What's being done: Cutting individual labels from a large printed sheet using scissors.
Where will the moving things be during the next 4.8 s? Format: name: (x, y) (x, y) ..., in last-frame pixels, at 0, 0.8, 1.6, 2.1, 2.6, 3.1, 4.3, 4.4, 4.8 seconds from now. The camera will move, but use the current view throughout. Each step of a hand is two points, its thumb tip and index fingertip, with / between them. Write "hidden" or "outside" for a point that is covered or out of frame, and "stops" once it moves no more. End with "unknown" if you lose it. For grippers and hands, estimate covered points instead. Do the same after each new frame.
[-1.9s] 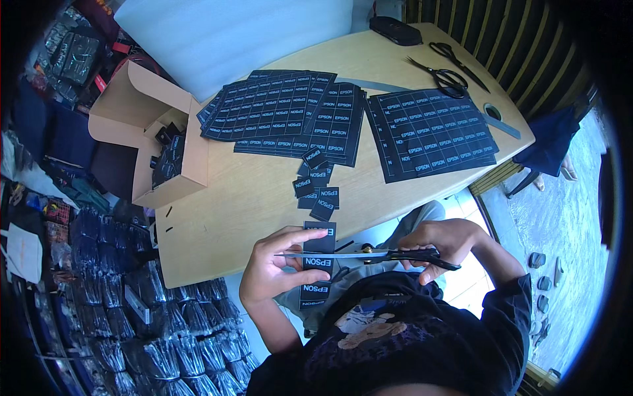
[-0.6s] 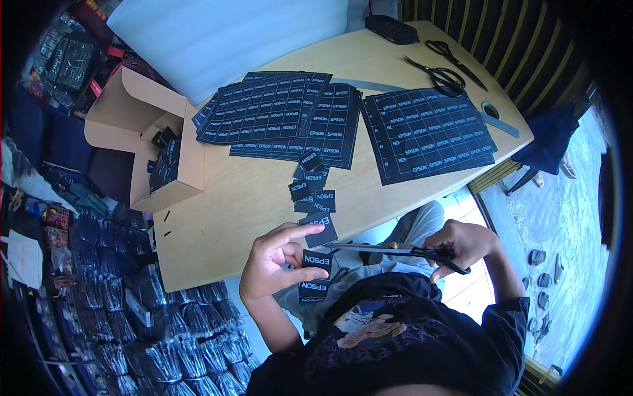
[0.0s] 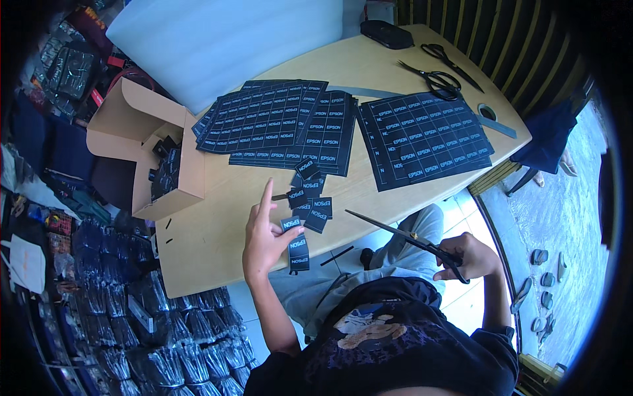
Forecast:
large black-handled scissors with brass pivot: (417, 241) (316, 193) (389, 251) (382, 259) stops
strip of black EPSON labels: (297, 244) (313, 238) (291, 247) (313, 269) (319, 273) (319, 273) (320, 276) (320, 277) (319, 287)
left hand: (297, 232)/(269, 183) (313, 257)/(273, 216) (297, 249)/(280, 222) (321, 275)/(315, 239) (325, 283)/(321, 245) (325, 282)/(322, 246) (327, 286)/(321, 242) (326, 286)/(321, 242) (326, 283)/(318, 236)
right hand: (436, 283)/(441, 263) (322, 254)/(330, 240) (420, 296)/(410, 261) (422, 295)/(413, 271) (421, 295)/(413, 272) (421, 295)/(415, 272) (421, 293)/(426, 274) (422, 292)/(425, 273) (423, 293)/(433, 269)

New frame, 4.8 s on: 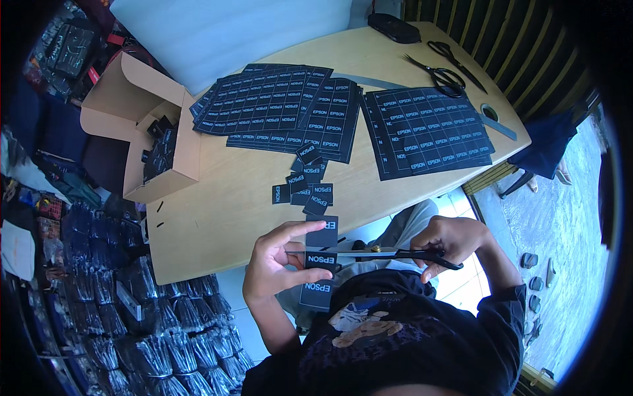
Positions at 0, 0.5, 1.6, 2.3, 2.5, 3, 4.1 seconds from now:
large black-handled scissors with brass pivot: (384, 254) (415, 232) (340, 204) (373, 237) (380, 249) (379, 252) (379, 256)
strip of black EPSON labels: (318, 277) (289, 226) (277, 222) (266, 234) (289, 234) (314, 245) (319, 251)
left hand: (326, 273)/(319, 223) (293, 220)/(268, 174) (289, 234)/(265, 210) (283, 254)/(258, 217) (301, 259)/(284, 221) (318, 270)/(314, 231) (323, 273)/(320, 231)
right hand: (425, 286)/(434, 262) (438, 278)/(442, 256) (371, 275)/(363, 244) (418, 290)/(401, 251) (421, 294)/(402, 261) (425, 291)/(410, 266) (424, 291)/(418, 270)

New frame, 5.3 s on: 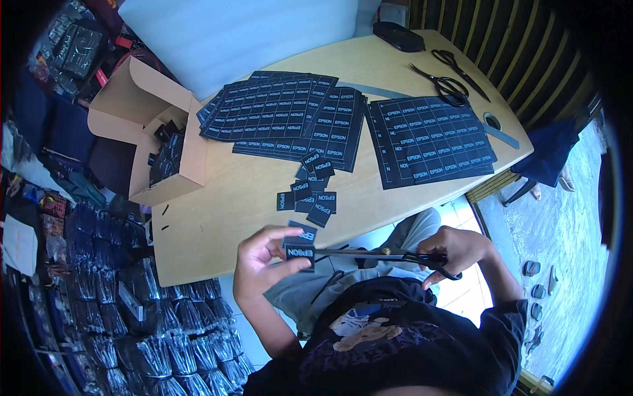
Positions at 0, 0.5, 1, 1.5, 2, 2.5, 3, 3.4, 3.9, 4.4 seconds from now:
large black-handled scissors with brass pivot: (391, 255) (428, 222) (424, 216) (418, 214) (417, 216) (419, 207) (402, 216) (403, 220) (405, 209) (443, 206)
bunch of cut EPSON labels: (312, 188) (312, 188) (315, 198) (303, 189) (144, 126) hidden hidden hidden hidden hidden
open cardboard box: (156, 142) (156, 142) (156, 142) (156, 142) (156, 142) (153, 139) (159, 152) (154, 162) (158, 152) (158, 152)
left hand: (308, 263)/(301, 230) (332, 213)/(311, 164) (336, 199)/(327, 183) (309, 176)/(303, 182) (143, 116)/(144, 119) (191, 158)/(187, 154) (209, 176)/(201, 179) (211, 174)/(206, 179) (248, 175)/(225, 155) (424, 179)/(411, 140)
right hand: (427, 290)/(430, 267) (438, 267)/(443, 253) (431, 264)/(433, 252) (426, 265)/(428, 253) (426, 263)/(428, 253) (427, 257)/(430, 250) (413, 262)/(416, 253) (413, 267)/(418, 257) (406, 252)/(418, 250) (429, 239)/(435, 243)

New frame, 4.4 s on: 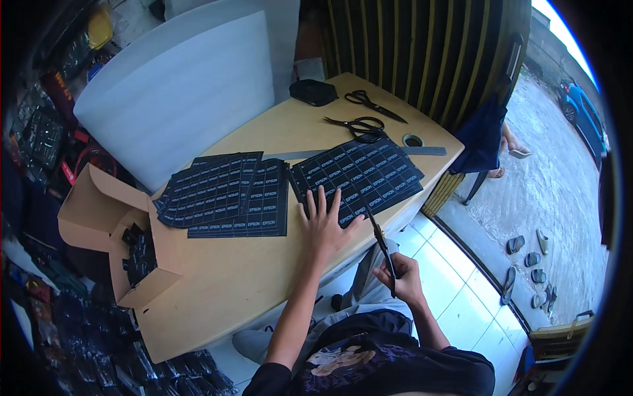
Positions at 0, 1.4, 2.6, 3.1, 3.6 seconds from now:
large black-handled scissors with brass pivot: (380, 238) (390, 246) (381, 261) (380, 257) (381, 250)
black EPSON label sheet: (360, 178) (360, 181) (357, 187) (353, 195) (355, 193)
left hand: (358, 220)/(337, 189) (339, 213)/(310, 196) (332, 236)/(320, 218) (334, 252)/(324, 233) (364, 232)/(353, 211)
right hand: (375, 271)/(384, 272) (386, 275)/(392, 279) (380, 292)/(385, 295) (377, 287)/(382, 290) (377, 280)/(383, 281)

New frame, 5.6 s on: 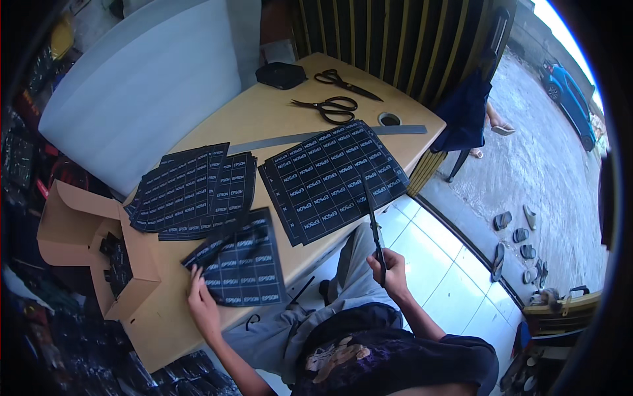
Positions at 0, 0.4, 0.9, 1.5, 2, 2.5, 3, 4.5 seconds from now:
large black-handled scissors with brass pivot: (375, 229) (368, 216) (367, 209) (360, 214) (323, 285) (311, 317) (303, 338) (279, 346)
black EPSON label sheet: (240, 262) (226, 283) (232, 285) (237, 289) (238, 286) (215, 289) (218, 291) (222, 291)
left hand: (200, 281)/(201, 270) (194, 306)/(193, 297) (212, 316)/(206, 306) (230, 340)/(203, 339) (245, 337)/(248, 336) (227, 337)/(233, 334) (235, 343)/(241, 345) (247, 343)/(248, 341)
right hand: (369, 260)/(372, 264) (363, 246)/(368, 251) (363, 235)/(371, 240) (356, 251)/(364, 252) (346, 324)/(347, 308) (349, 348)/(342, 331) (327, 360)/(335, 343) (302, 369)/(309, 362)

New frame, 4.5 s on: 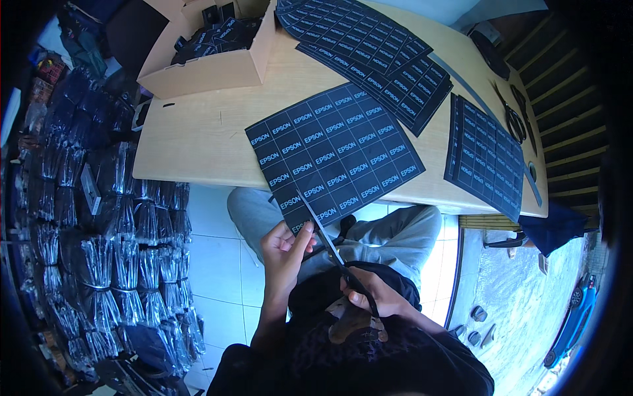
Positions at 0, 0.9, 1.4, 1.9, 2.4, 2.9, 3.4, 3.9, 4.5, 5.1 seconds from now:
large black-handled scissors with brass pivot: (335, 254) (336, 249) (333, 248) (333, 248) (326, 237) (326, 237) (323, 237) (323, 237) (322, 224) (322, 224)
left hand: (310, 226)/(311, 224) (311, 220)/(312, 221) (310, 216)/(312, 217) (303, 210)/(306, 211) (311, 218)/(312, 222) (310, 218)/(313, 223) (309, 219)/(312, 223) (308, 218)/(311, 219) (308, 219)/(311, 214) (305, 220)/(308, 215)
right hand: (350, 298)/(344, 290) (346, 289)/(348, 288) (342, 289)/(348, 288) (342, 291)/(343, 283) (342, 283)/(334, 275) (337, 277)/(338, 277) (335, 276)/(337, 278) (331, 273)/(337, 278) (335, 264)/(330, 263) (331, 258)/(332, 258)

